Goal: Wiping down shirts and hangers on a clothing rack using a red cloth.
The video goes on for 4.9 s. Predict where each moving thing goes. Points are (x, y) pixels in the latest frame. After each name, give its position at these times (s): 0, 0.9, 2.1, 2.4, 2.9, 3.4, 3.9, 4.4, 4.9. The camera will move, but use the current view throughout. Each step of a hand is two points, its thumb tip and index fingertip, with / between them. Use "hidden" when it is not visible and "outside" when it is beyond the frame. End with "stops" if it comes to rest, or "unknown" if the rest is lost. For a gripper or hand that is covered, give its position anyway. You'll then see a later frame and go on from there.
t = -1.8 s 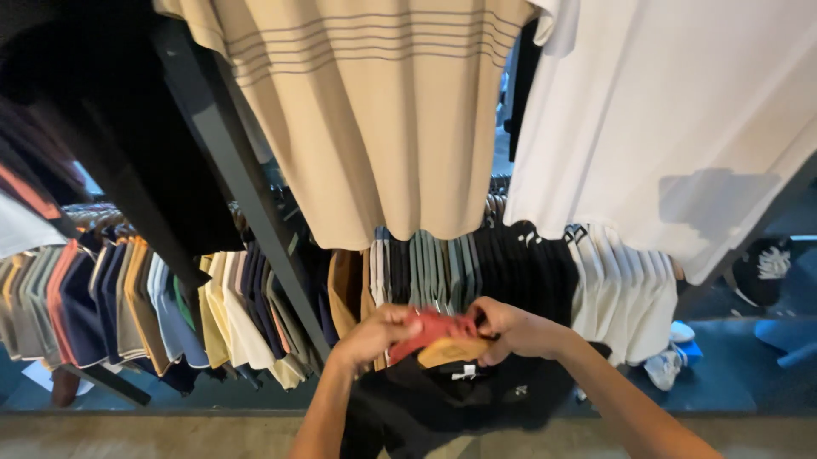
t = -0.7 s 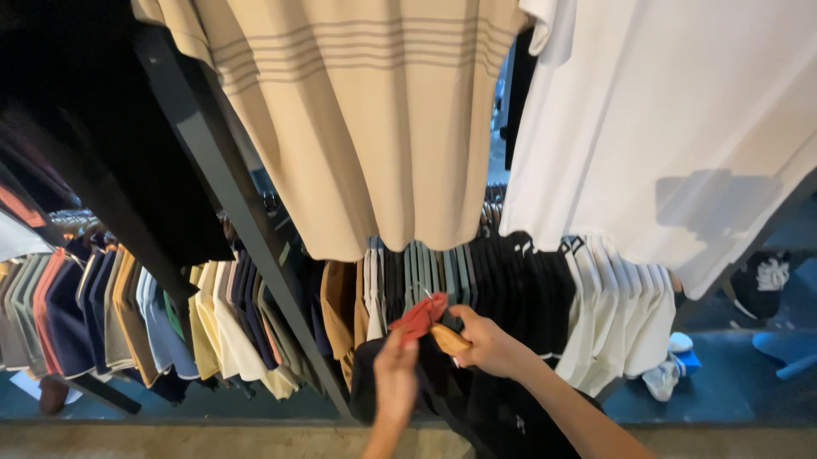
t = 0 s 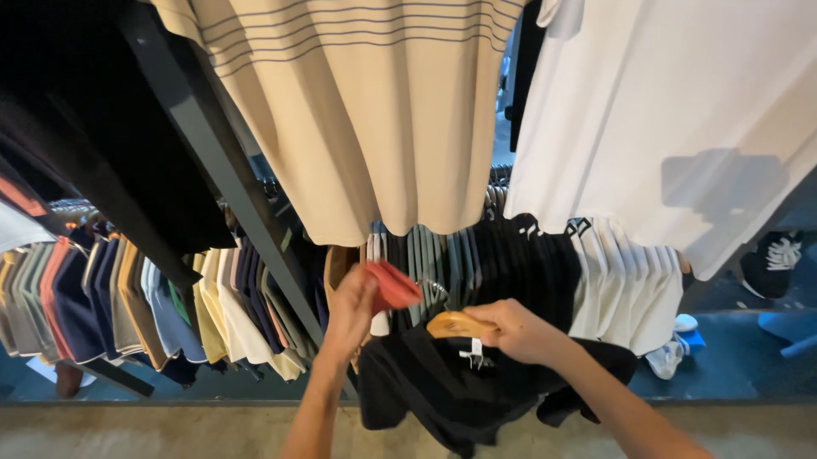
red cloth: (392, 288) (401, 307) (360, 367) (321, 367) (295, 349) (311, 314) (326, 289) (325, 280) (325, 229)
black polo shirt on wooden hanger: (470, 380) (477, 399) (380, 391) (335, 380) (311, 341) (317, 323) (334, 309) (330, 301) (320, 270)
left hand: (382, 277)/(387, 276) (408, 347)/(399, 323) (375, 357)/(371, 370) (341, 374)/(331, 379) (314, 363)/(299, 360) (324, 312)/(315, 325) (339, 292)/(333, 296) (336, 280)/(334, 290) (336, 218)/(339, 223)
right hand: (480, 341)/(457, 314) (525, 354)/(504, 325) (370, 392)/(368, 359) (364, 308)/(357, 305) (341, 261)/(344, 266) (352, 274)/(356, 279) (316, 250)/(321, 256) (327, 260)/(344, 261) (351, 243)/(360, 246)

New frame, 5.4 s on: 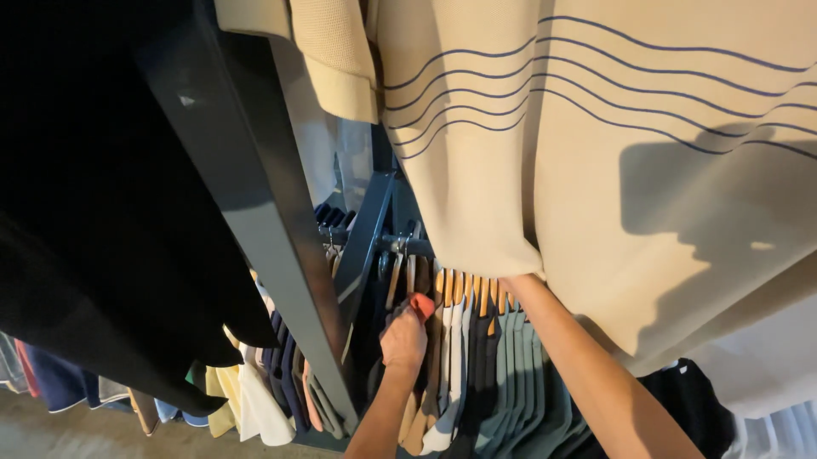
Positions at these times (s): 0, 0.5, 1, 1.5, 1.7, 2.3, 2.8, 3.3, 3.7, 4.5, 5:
red cloth: (421, 306) (421, 337) (413, 439) outside outside outside outside outside outside outside outside
brown polo shirt on wooden hanger: (414, 395) outside outside outside outside hidden hidden hidden hidden hidden hidden
left hand: (415, 321)/(413, 317) (421, 335)/(406, 318) (423, 418)/(419, 412) outside outside outside outside outside outside outside outside
right hand: (507, 354)/(496, 343) (431, 328)/(423, 315) (470, 425)/(462, 403) outside outside outside outside outside outside outside outside

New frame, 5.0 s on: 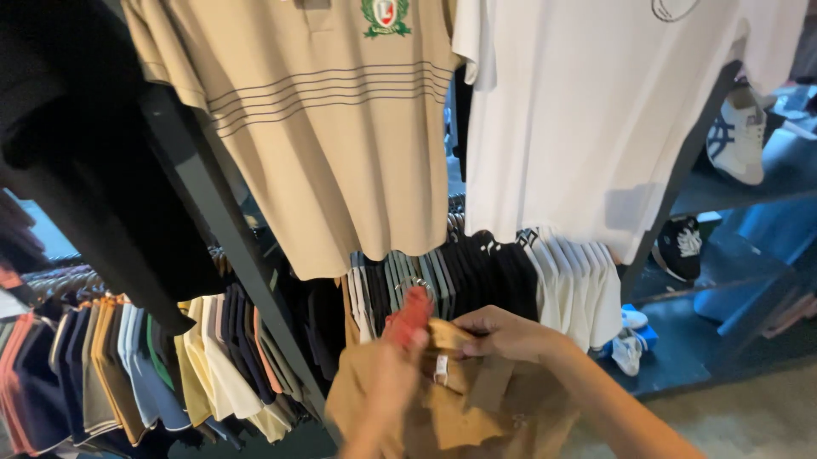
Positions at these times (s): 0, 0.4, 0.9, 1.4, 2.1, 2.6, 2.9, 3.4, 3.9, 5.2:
red cloth: (408, 321) (405, 309) (417, 315) (418, 306) (439, 310) (395, 274) (386, 334) (378, 329) (419, 391) (333, 341)
brown polo shirt on wooden hanger: (453, 408) (445, 400) (468, 396) (461, 400) (458, 404) (438, 404) (447, 401) (450, 398) (391, 367) (326, 361)
left hand: (421, 335)/(423, 340) (424, 323)/(440, 325) (404, 344)/(414, 308) (426, 308)/(445, 316) (444, 313)/(449, 303) (389, 262)/(408, 285) (394, 339)/(395, 310) (375, 336)/(374, 317) (412, 358)/(422, 357) (345, 330)/(347, 330)
right hand: (459, 352)/(456, 352) (445, 351)/(427, 340) (445, 337)/(428, 320) (455, 363)/(442, 354) (453, 374)/(455, 372) (452, 382)/(435, 344) (485, 381)/(458, 330) (457, 357)/(455, 348) (444, 377)/(422, 357) (341, 331)/(330, 322)

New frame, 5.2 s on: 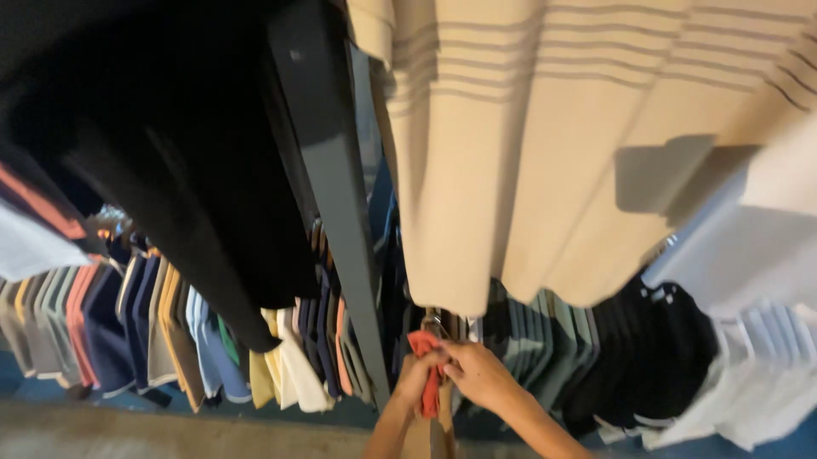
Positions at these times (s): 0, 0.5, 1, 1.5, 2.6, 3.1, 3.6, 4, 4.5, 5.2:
red cloth: (428, 367) (411, 303) (391, 240) (419, 256) (477, 410) (452, 444) (533, 440) (505, 419) outside outside
brown polo shirt on wooden hanger: (434, 421) (427, 326) (410, 276) (441, 360) stops
brown polo shirt on wooden hanger: (428, 300) (428, 300) (428, 300) (428, 300) (469, 425) outside outside outside outside outside
left hand: (445, 358)/(446, 356) (425, 292)/(424, 295) (408, 236)/(405, 247) (421, 247)/(419, 255) (492, 407)/(483, 408) (438, 404)/(454, 432) (544, 457)/(549, 436) (513, 430)/(512, 409) outside outside
right hand: (446, 366)/(430, 345) (421, 229)/(426, 234) (423, 196)/(430, 177) (417, 188)/(413, 179) (488, 382)/(488, 381) (522, 413)/(512, 394) outside/(534, 451) outside/(548, 449) (626, 417)/(553, 422) outside/(589, 430)

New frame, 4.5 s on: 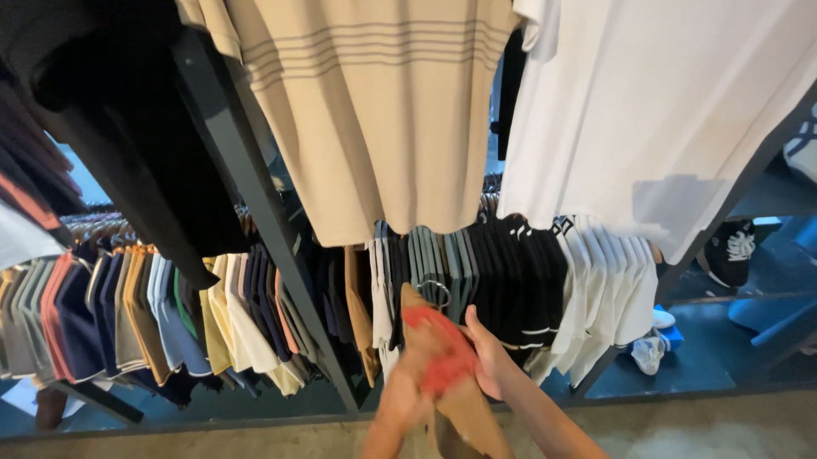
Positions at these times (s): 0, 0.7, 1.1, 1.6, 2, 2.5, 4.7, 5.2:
red cloth: (440, 351) (441, 353) (450, 341) (416, 325) (407, 309) (457, 342) hidden (351, 416)
brown polo shirt on wooden hanger: (460, 395) (474, 392) (481, 420) (485, 417) (496, 408) (481, 374) hidden (386, 386)
left hand: (442, 375)/(452, 346) (440, 367)/(462, 351) (473, 358)/(488, 355) (420, 296)/(427, 280) (398, 284)/(400, 271) (445, 338)/(450, 324) unknown
right hand: (471, 307)/(431, 330) (464, 345)/(444, 320) (472, 390)/(455, 341) (472, 386)/(458, 336) (462, 350)/(451, 316) (469, 306)/(460, 288) (423, 368)/(412, 353) (408, 360)/(398, 347)

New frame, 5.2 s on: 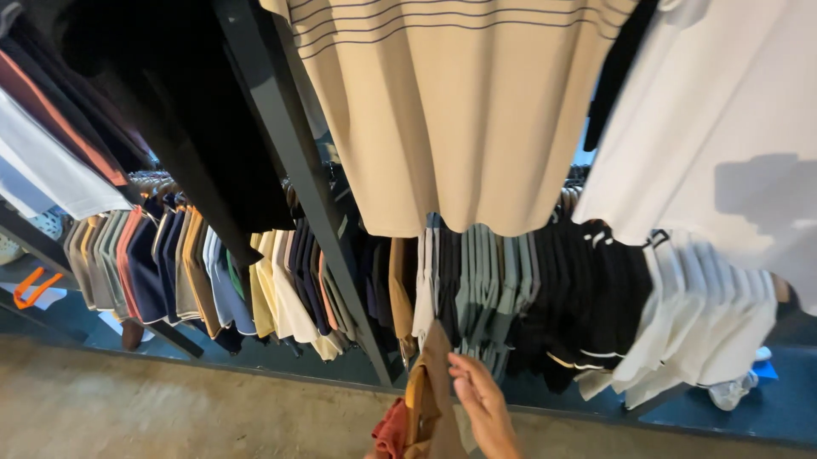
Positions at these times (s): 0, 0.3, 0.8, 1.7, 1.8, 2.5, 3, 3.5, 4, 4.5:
red cloth: (391, 431) (389, 378) (386, 294) (380, 213) (377, 207) (403, 237) (426, 284) (420, 345) (466, 336) (488, 359)
brown polo shirt on wooden hanger: (431, 402) (412, 358) (389, 339) (389, 277) (388, 271) (398, 290) stops
light gray polo shirt on wooden hanger: (423, 280) (423, 280) (423, 280) (423, 280) (423, 280) (402, 238) (433, 303) (474, 358) (490, 393) (520, 414)
left hand: (465, 364)/(422, 400) (418, 367)/(393, 375) (402, 310)/(388, 315) (394, 218)/(385, 221) (389, 204)/(375, 213) (406, 217)/(406, 224) (431, 253)/(440, 256) (413, 322)/(416, 326) (480, 344)/(478, 321) (496, 366)/(514, 343)
right hand: (459, 375)/(449, 355) (421, 354)/(417, 341) (367, 238)/(357, 233) (405, 165)/(402, 138) (404, 166)/(401, 138) (418, 195)/(410, 194) (439, 265)/(435, 255) (488, 344)/(473, 317) (495, 385)/(483, 361) (551, 397)/(519, 382)

